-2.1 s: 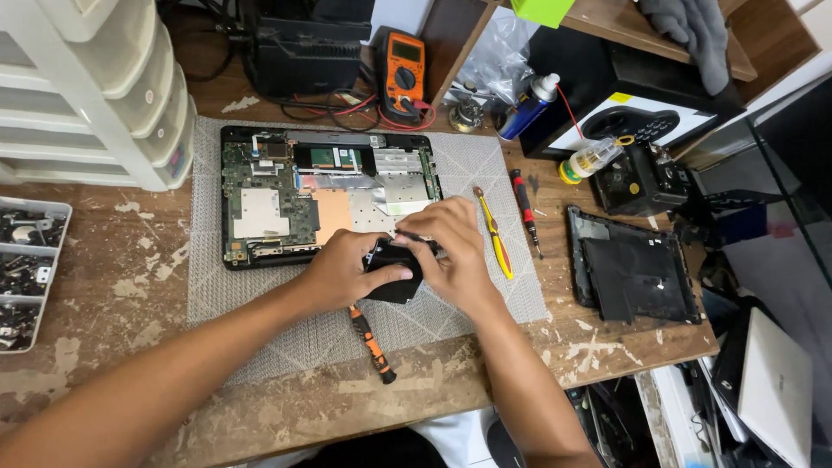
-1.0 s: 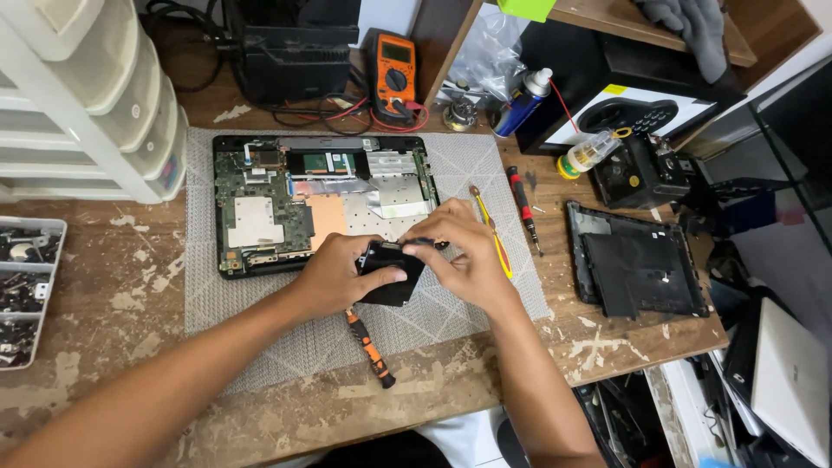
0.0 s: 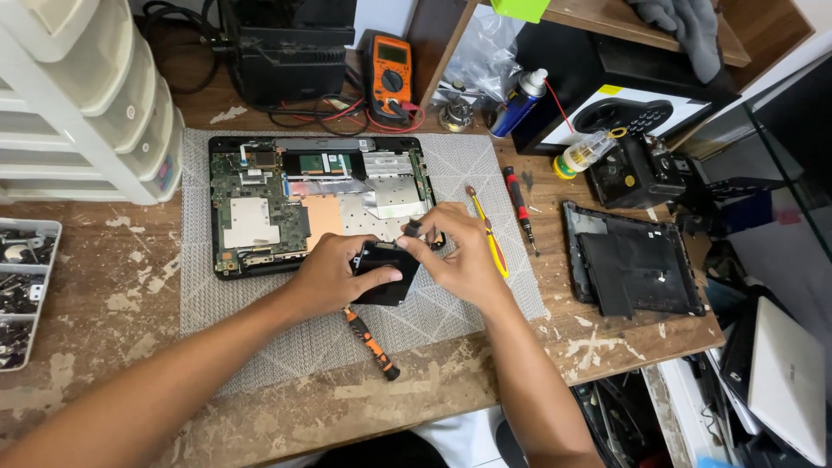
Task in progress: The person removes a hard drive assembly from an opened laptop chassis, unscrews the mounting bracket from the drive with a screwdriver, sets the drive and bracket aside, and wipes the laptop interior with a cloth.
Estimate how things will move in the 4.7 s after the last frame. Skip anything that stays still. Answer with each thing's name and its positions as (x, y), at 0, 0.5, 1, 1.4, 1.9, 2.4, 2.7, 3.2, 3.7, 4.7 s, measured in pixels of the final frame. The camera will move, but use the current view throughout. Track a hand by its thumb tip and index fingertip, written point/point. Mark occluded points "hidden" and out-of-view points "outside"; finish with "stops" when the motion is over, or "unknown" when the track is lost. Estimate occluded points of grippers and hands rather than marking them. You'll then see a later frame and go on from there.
small black drive bracket strip: (415, 230) (409, 239) (413, 227) (406, 242) (419, 245) (428, 232) (422, 238) (440, 232) (429, 244) (430, 225)
right hand: (404, 241)/(412, 243) (381, 248)/(387, 245) (389, 236)/(394, 230) (382, 249)/(386, 246) (398, 254)/(406, 256) (407, 246)/(407, 239) (408, 248)/(413, 245) (427, 249)/(433, 248) (409, 253)/(413, 252) (418, 237)/(423, 236)

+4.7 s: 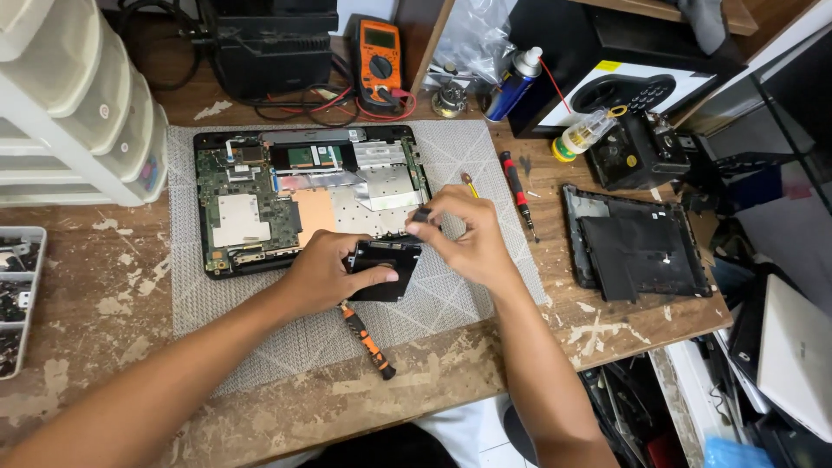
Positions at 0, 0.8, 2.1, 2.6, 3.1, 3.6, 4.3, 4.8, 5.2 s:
2.5-inch hard drive: (383, 269) (377, 250) (370, 224) (390, 192) (386, 194) (394, 199) (623, 242) (644, 243) (640, 245)
small black drive bracket strip: (421, 216) (438, 210) (451, 227) stops
left hand: (394, 278)/(383, 270) (381, 236)/(376, 249) (365, 218)/(351, 202) (355, 247)/(347, 220) (359, 263)/(349, 256) (364, 282)/(339, 271) (390, 334)/(371, 324) (382, 305)/(352, 308) (392, 321)/(360, 312)
right hand: (409, 228)/(414, 227) (436, 223)/(432, 209) (416, 233)/(365, 227) (413, 231)/(401, 183) (403, 235)/(415, 188) (409, 238)/(423, 190) (613, 268)/(640, 254) (624, 259)/(657, 257) (615, 256)/(661, 254)

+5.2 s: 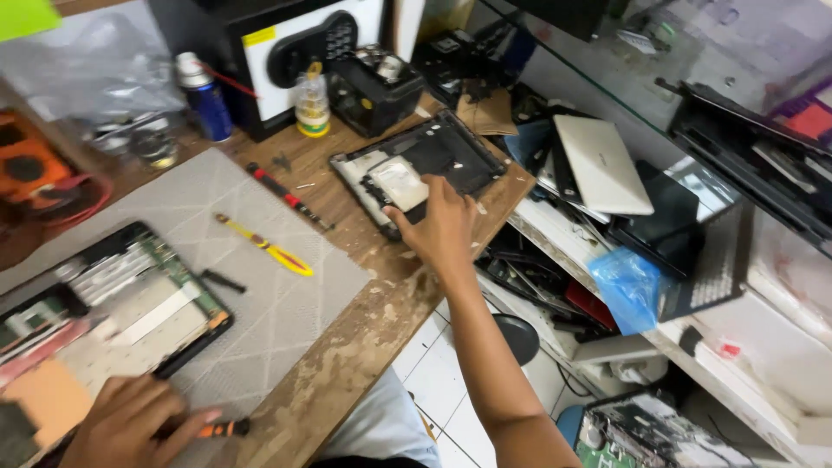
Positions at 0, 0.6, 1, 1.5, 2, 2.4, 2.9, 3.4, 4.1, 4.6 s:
orange and black screwdriver: (214, 429) (68, 365) (64, 317) (149, 218) (159, 235) (178, 247) (195, 237) (195, 241) (168, 284) (168, 284)
opened laptop chassis: (85, 331) (85, 331) (91, 336) (74, 358) (70, 365) (57, 384) (53, 391) stops
thin black wire-like strand: hidden hidden hidden hidden hidden hidden hidden (120, 326) outside outside
left hand: (213, 412)/(167, 432) (13, 361)/(44, 365) outside (128, 429)/(103, 409) (146, 417)/(131, 421) (124, 443)/(75, 462) (180, 352)/(205, 342) (105, 327)/(124, 321) outside outside
right hand: (385, 207)/(422, 180) (67, 390)/(43, 374) (66, 312)/(57, 307) (150, 219)/(142, 213) (154, 251)/(162, 230) (176, 268)/(193, 263) (199, 248)/(205, 235) (201, 241)/(199, 226) (101, 407)/(107, 412) (143, 295)/(158, 299)

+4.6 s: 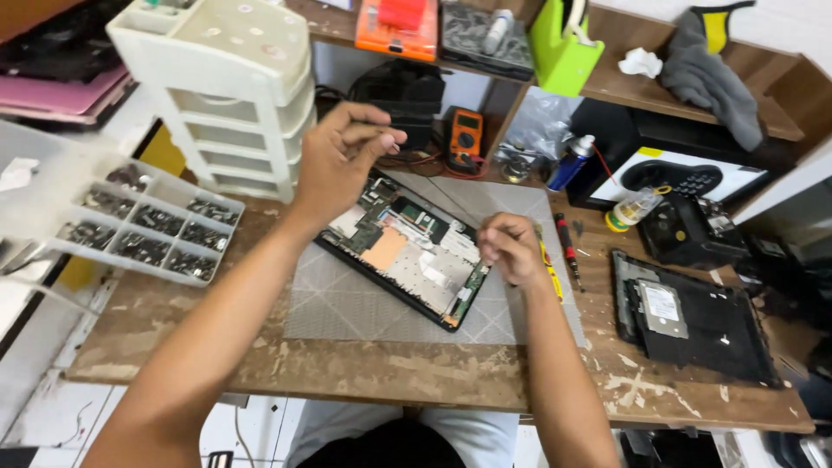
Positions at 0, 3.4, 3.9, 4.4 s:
grey cloth: (709, 75) (464, 372) (461, 317) (481, 217)
thin black wire-like strand: (442, 195) (450, 208) (478, 174) (523, 97)
right hand: (487, 231)/(486, 238) (428, 319)/(425, 303) (456, 252)/(450, 249) (521, 124)/(507, 130)

